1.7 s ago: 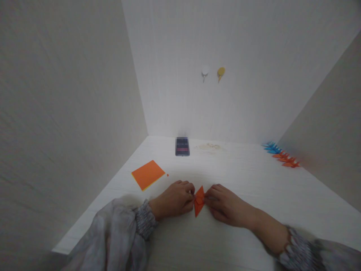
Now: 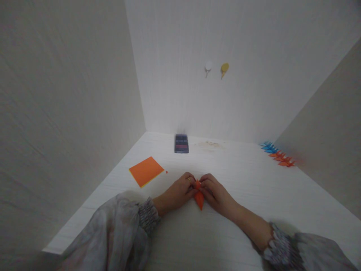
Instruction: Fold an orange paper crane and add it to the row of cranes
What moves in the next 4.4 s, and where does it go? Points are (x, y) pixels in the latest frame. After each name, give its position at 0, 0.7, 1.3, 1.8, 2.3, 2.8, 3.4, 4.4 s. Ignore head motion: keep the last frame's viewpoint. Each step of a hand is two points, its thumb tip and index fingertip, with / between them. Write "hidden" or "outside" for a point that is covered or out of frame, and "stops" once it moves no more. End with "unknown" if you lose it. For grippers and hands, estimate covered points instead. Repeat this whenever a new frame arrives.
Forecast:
left hand: (197, 191)/(198, 190) (199, 185)/(193, 173) (200, 186)/(194, 175) (199, 186)/(193, 175) (197, 189)/(200, 189) (199, 189)/(200, 185) (199, 196)/(201, 182) (195, 189)/(198, 181)
right hand: (202, 189)/(199, 190) (202, 183)/(205, 176) (202, 188)/(201, 187) (200, 195)/(199, 190) (199, 189)/(203, 191) (203, 188)/(203, 185) (208, 184)/(206, 180) (207, 202)/(202, 191)

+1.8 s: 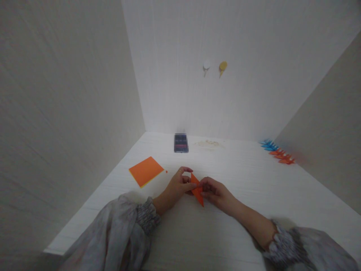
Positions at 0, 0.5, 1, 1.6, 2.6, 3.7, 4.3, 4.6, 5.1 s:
partly folded orange paper crane: (197, 190) (198, 190) (200, 189) (202, 187) (198, 187) (198, 193) (200, 195) (200, 197) (201, 200)
left hand: (199, 184)/(193, 173) (197, 187)/(200, 188) (199, 187)/(200, 183) (199, 195)/(201, 180) (195, 188)/(198, 180) (197, 187)/(201, 187) (198, 189)/(202, 186) (199, 192)/(200, 178) (199, 189)/(200, 179)
right hand: (200, 193)/(199, 188) (199, 188)/(203, 189) (203, 186)/(203, 183) (208, 182)/(206, 178) (207, 200)/(202, 189) (207, 200)/(198, 196) (205, 198)/(197, 189) (203, 199)/(195, 189) (202, 199)/(195, 193)

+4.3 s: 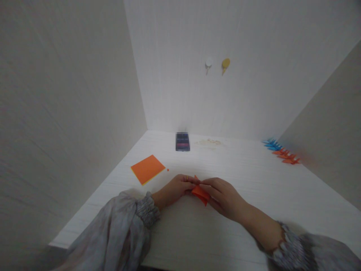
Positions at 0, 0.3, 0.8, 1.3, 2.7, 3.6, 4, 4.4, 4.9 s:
left hand: (199, 187)/(203, 184) (200, 190)/(202, 176) (201, 187)/(201, 177) (201, 190)/(201, 179) (202, 196)/(201, 186) (199, 198)/(200, 184) (198, 199)/(203, 188) stops
right hand: (206, 196)/(198, 187) (204, 197)/(196, 187) (203, 197)/(196, 191) (204, 198)/(196, 192) (203, 191)/(199, 188) (203, 188)/(198, 184) (205, 190)/(198, 185) (209, 191)/(198, 185) (208, 191)/(198, 187)

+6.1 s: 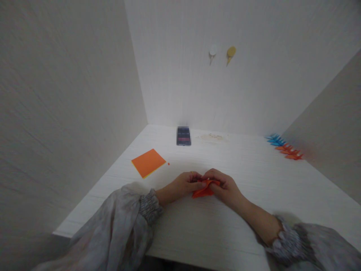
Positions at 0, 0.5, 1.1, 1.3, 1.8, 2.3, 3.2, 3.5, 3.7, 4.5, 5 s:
right hand: (211, 184)/(202, 181) (211, 183)/(204, 180) (210, 183)/(204, 181) (209, 182)/(203, 181) (209, 182)/(204, 181) (205, 182)/(202, 181) (206, 177)/(203, 179) (206, 177)/(203, 178) (207, 177)/(204, 176) (209, 180)/(202, 176) (210, 181)/(203, 176)

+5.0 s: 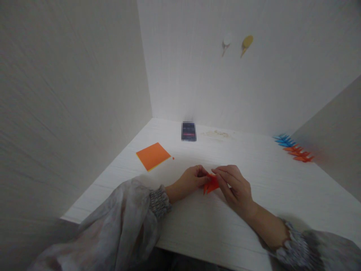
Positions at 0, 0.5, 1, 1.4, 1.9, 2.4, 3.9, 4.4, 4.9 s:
left hand: (214, 178)/(208, 177) (214, 178)/(208, 176) (214, 176)/(210, 175) (215, 177)/(208, 176) (210, 179)/(210, 174) (213, 181)/(210, 170) (213, 187)/(209, 168) (212, 180)/(210, 169) (213, 178)/(210, 171)
right hand: (218, 178)/(211, 173) (213, 178)/(210, 173) (213, 176)/(210, 174) (214, 176)/(210, 175) (213, 180)/(208, 176) (214, 182)/(206, 175) (213, 183)/(204, 176) (214, 183)/(203, 174) (216, 176)/(209, 174)

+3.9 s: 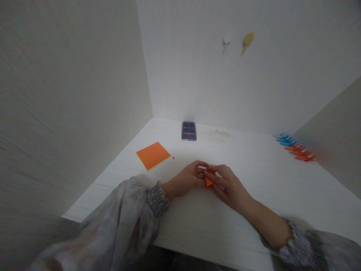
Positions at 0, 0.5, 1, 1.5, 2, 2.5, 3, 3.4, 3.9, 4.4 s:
partly folded orange paper crane: (209, 178) (209, 180) (210, 178) (210, 173) (208, 175) (205, 169) (204, 169) (204, 170) (208, 170) (208, 174)
left hand: (213, 186)/(209, 167) (212, 179)/(210, 168) (212, 177)/(210, 170) (208, 170)/(203, 169) (210, 173)/(205, 168) (208, 166)/(207, 167) (209, 166)/(208, 168) (210, 166)/(211, 170) (211, 167)/(214, 169) (212, 171)/(209, 170)
right hand: (212, 182)/(204, 175) (214, 182)/(203, 172) (216, 175)/(208, 173) (215, 171)/(213, 168) (214, 175)/(209, 170) (213, 172)/(208, 168) (214, 177)/(205, 167) (215, 180)/(205, 168) (219, 173)/(210, 167) (214, 172)/(209, 170)

